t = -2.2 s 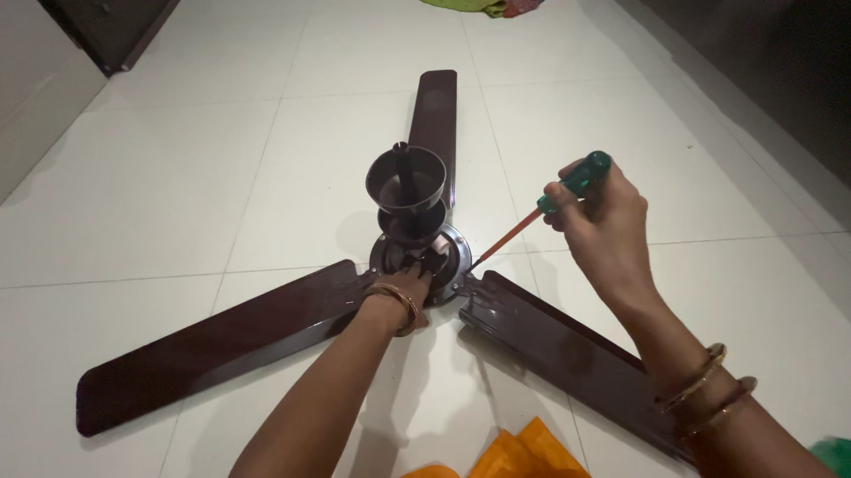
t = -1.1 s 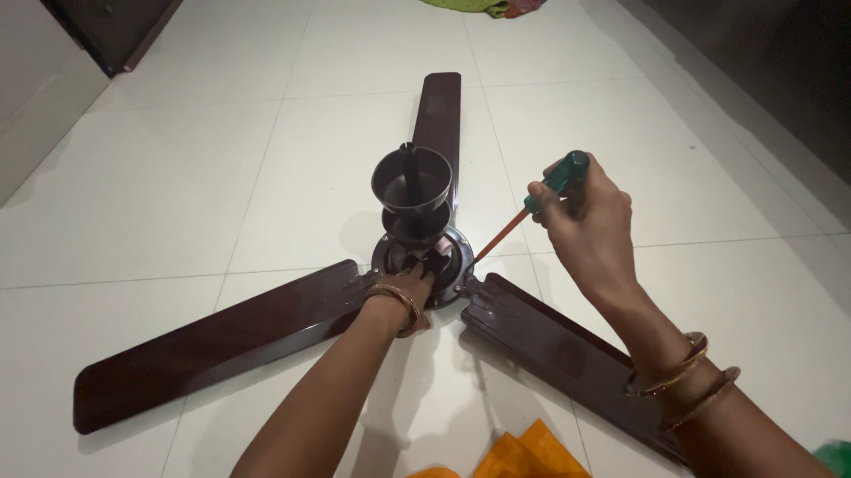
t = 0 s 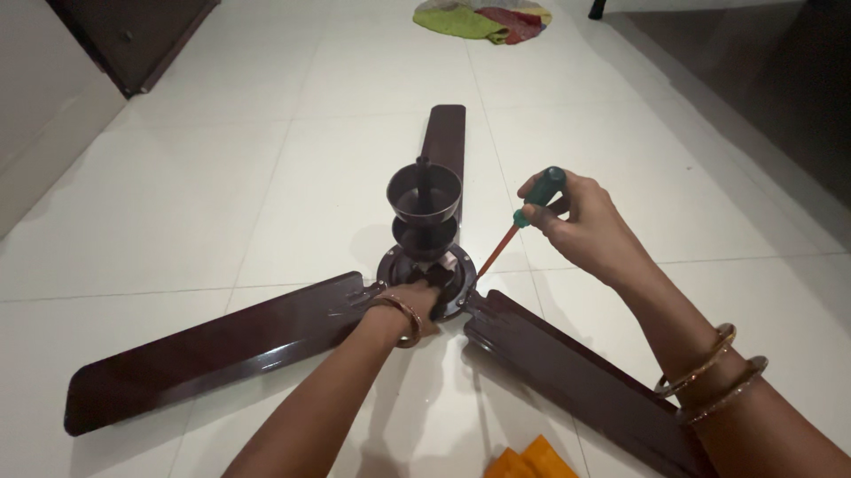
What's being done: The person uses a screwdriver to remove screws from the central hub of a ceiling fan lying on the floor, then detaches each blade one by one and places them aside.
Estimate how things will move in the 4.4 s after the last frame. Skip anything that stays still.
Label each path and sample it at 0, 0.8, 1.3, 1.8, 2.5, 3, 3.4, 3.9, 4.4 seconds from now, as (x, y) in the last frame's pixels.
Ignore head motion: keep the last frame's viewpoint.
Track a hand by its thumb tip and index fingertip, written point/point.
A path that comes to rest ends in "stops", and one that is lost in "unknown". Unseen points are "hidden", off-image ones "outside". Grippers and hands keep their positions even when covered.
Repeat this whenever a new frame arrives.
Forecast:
screwdriver with green handle and orange shaft: (519, 223) (514, 219) (513, 221) (514, 222) (514, 226) (515, 229) (516, 229) (598, 224) (617, 281)
left hand: (436, 331)/(432, 298) (532, 233)/(514, 219) (534, 210)/(525, 196) (541, 215)/(523, 189) (540, 206)/(536, 173) (542, 211)/(521, 192) (536, 219)/(532, 200) (539, 215)/(531, 189) (538, 239)/(535, 223)
right hand: (522, 210)/(523, 200) (521, 196)/(541, 166) (536, 191)/(531, 154) (531, 179)/(542, 166) (538, 182)/(528, 167) (531, 188)/(542, 171) (549, 191)/(527, 160) (672, 186)/(676, 167) (689, 291)/(689, 291)

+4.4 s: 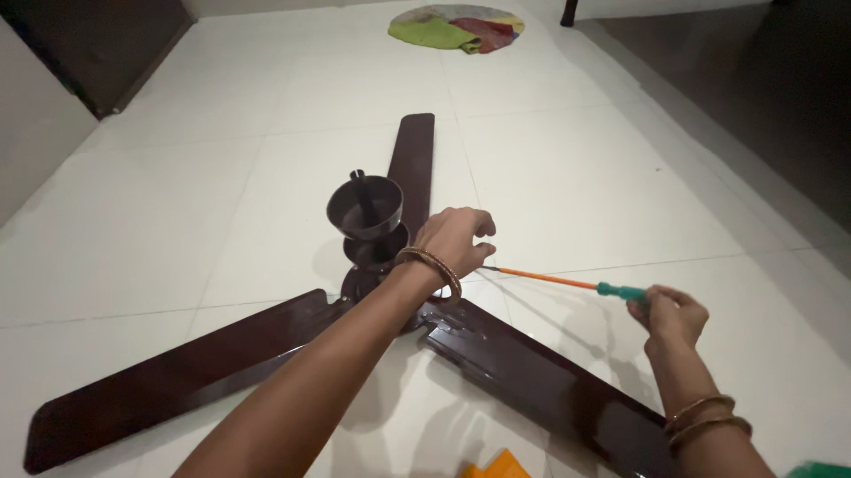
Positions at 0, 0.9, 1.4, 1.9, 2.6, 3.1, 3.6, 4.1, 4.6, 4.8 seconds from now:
screwdriver with green handle and orange shaft: (582, 284) (550, 308) (554, 300) stops
left hand: (490, 249)/(487, 233) (397, 269)/(409, 266) (399, 337)/(410, 329) (398, 323)/(400, 322) (378, 333)/(387, 323) (376, 329)/(383, 318) (366, 337)/(380, 320) (372, 328)/(384, 314) (366, 333)/(385, 306) (361, 339)/(385, 311)
right hand: (651, 291)/(652, 291) (557, 315)/(559, 312) (452, 307)/(457, 299) (436, 303)/(442, 303) (433, 300)/(437, 290) (442, 308)/(436, 301) (432, 301)/(443, 300) (442, 298)/(450, 290) (451, 302)/(444, 292) (441, 296)/(449, 290)

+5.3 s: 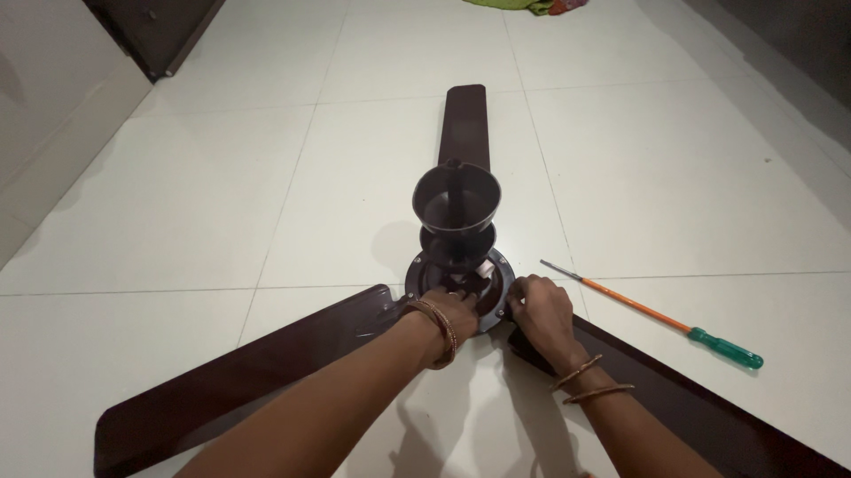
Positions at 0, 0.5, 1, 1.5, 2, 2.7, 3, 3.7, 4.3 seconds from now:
screwdriver with green handle and orange shaft: (653, 312) (653, 312) (653, 312) (653, 312) (661, 310) (705, 273) (758, 319) (681, 321) (614, 308)
dark brown three-blade ceiling fan: (459, 283) (457, 285) (465, 284) (480, 281) (485, 278) (486, 291) (480, 314) stops
small metal screw: (516, 297) (515, 295) (626, 315) (660, 341) stops
left hand: (440, 343)/(459, 324) (442, 342)/(460, 322) (485, 342)/(494, 320) (526, 347)/(543, 327) (521, 325)/(527, 318) (512, 338)/(507, 331) (608, 308)/(624, 272) (582, 292)/(588, 266) (505, 292)/(508, 293)
right hand: (512, 296)/(515, 294) (517, 295)/(514, 290) (623, 316)/(629, 314) (656, 343)/(658, 339) (705, 351)/(711, 340) (751, 300)/(749, 290) (821, 322)/(810, 303) (670, 249)/(693, 246) (604, 247)/(628, 241)

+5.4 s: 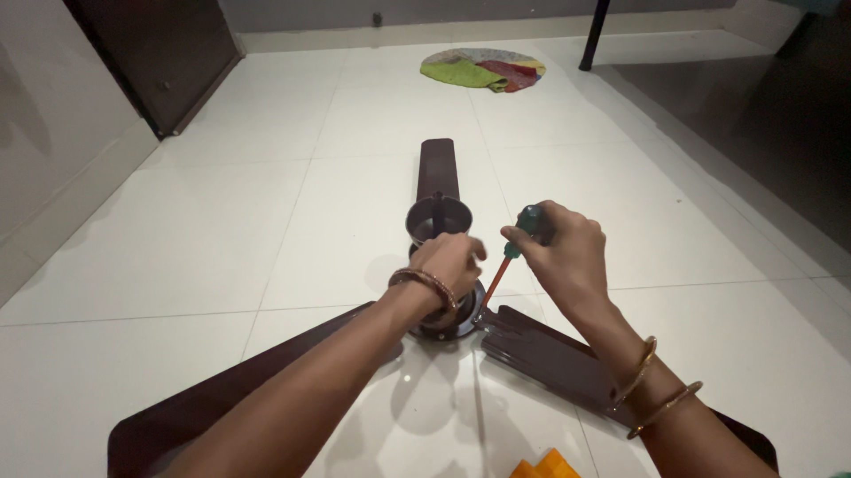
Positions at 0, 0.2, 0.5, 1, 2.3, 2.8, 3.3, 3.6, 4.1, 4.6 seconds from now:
left hand: (474, 269)/(483, 259) (496, 263)/(504, 241) (443, 229)/(448, 224) (445, 371)/(439, 314) (437, 362)/(452, 305) stops
right hand: (504, 232)/(525, 230) (500, 234)/(522, 239) (499, 234)/(519, 233) (505, 231)/(524, 229) (496, 210)/(523, 210) (507, 224)/(509, 210) (511, 231)/(491, 219) (505, 223)/(518, 216) (507, 226)/(509, 216) (518, 238)/(502, 209)

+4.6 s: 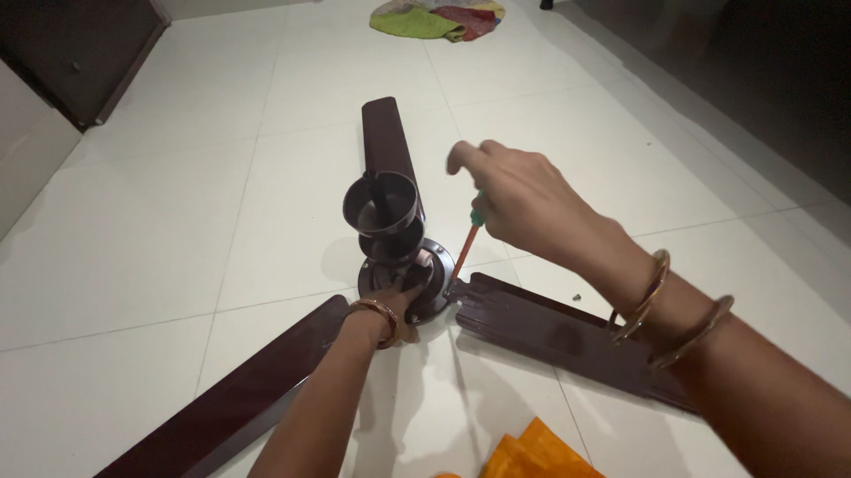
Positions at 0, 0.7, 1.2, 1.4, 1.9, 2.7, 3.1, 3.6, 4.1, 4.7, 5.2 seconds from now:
screwdriver with green handle and orange shaft: (475, 226) (466, 229) (457, 227) (462, 229) (464, 232) (466, 229) (466, 233) (468, 236) (472, 242) stops
left hand: (413, 341)/(422, 283) (412, 345)/(423, 285) (415, 346)/(422, 286) (412, 345)/(422, 286) (441, 329)/(425, 328) (476, 237)/(467, 225) (483, 224)/(478, 210) (486, 230)/(462, 215) (487, 236)/(472, 220) (494, 239)/(488, 215) (503, 242)/(482, 216)
right hand: (480, 205)/(458, 173) (483, 193)/(446, 172) (468, 199)/(443, 179) (487, 201)/(456, 193) (464, 197)/(440, 184) (459, 199)/(491, 187) (475, 195)/(469, 173) (470, 202)/(466, 186) (474, 201)/(475, 173) (497, 219)/(473, 196) (485, 218)/(479, 205)

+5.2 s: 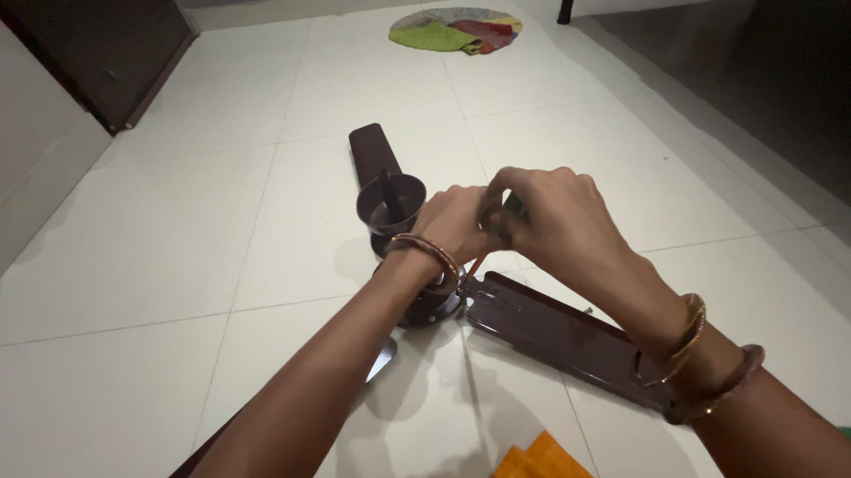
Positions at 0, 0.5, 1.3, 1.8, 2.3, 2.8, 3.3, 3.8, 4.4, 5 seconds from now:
screwdriver with green handle and orange shaft: (489, 242) (588, 202) (587, 283) (582, 269) stops
left hand: (515, 245)/(495, 219) (477, 239)/(480, 221) (432, 286)/(437, 284) (445, 296)/(447, 281) (437, 305)/(443, 283) (436, 305)/(442, 284) (433, 309)/(442, 287) (434, 308)/(440, 285) (428, 311)/(437, 287) (433, 305)/(436, 285)
right hand: (499, 220)/(494, 208) (657, 188)/(656, 181) (627, 308)/(638, 309) (506, 312)/(518, 291) (494, 358)/(502, 283) (456, 294)/(462, 292) (463, 292)/(453, 284) (459, 298)/(458, 297) (459, 299)/(458, 295) (463, 308)/(459, 302)

